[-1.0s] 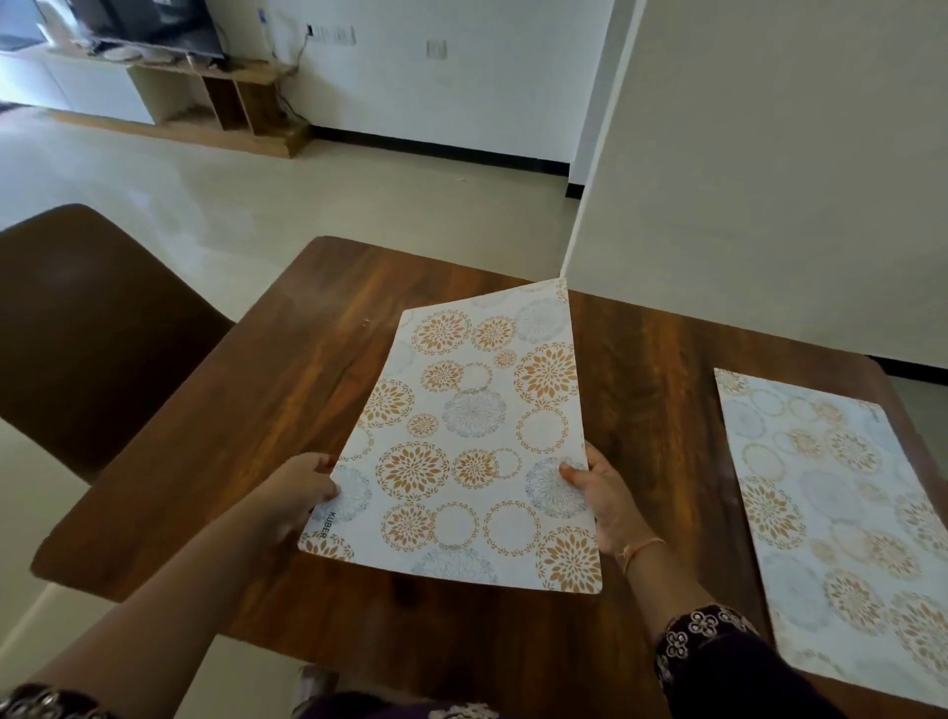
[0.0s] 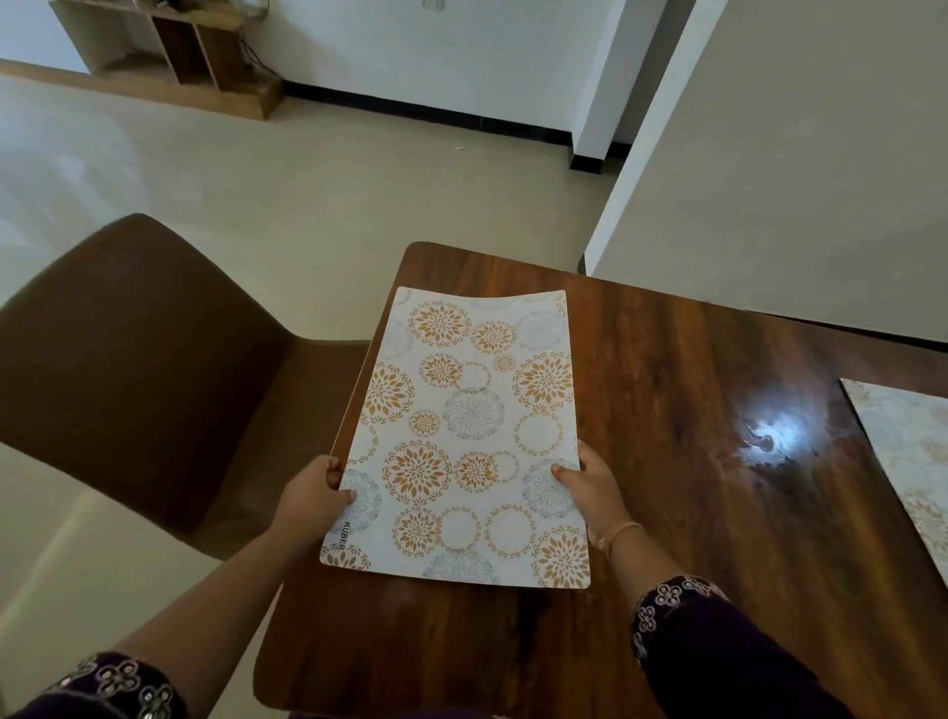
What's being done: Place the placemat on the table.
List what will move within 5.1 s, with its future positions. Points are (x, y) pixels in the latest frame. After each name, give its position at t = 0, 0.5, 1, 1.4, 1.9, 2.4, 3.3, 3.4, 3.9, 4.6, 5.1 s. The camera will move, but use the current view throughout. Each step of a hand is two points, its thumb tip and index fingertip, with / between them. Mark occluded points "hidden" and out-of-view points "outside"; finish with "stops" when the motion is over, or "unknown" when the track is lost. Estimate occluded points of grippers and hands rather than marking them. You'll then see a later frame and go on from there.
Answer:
left hand: (355, 491)/(339, 466) (346, 485)/(337, 456) (345, 484)/(331, 446) (354, 488)/(332, 448) (351, 485)/(335, 451) (350, 475)/(336, 445) (351, 460)/(342, 433) (349, 460)/(343, 432) (349, 465)/(340, 435) (385, 502)/(363, 462) (396, 510)/(367, 466)
right hand: (553, 468)/(550, 446) (550, 485)/(546, 465) (548, 501)/(563, 452) (526, 504)/(548, 468) (527, 506)/(540, 476) (544, 492)/(547, 468) (571, 469)/(567, 436) (570, 471)/(567, 438) (548, 488)/(553, 451) (500, 520)/(534, 475) (499, 520)/(533, 474)

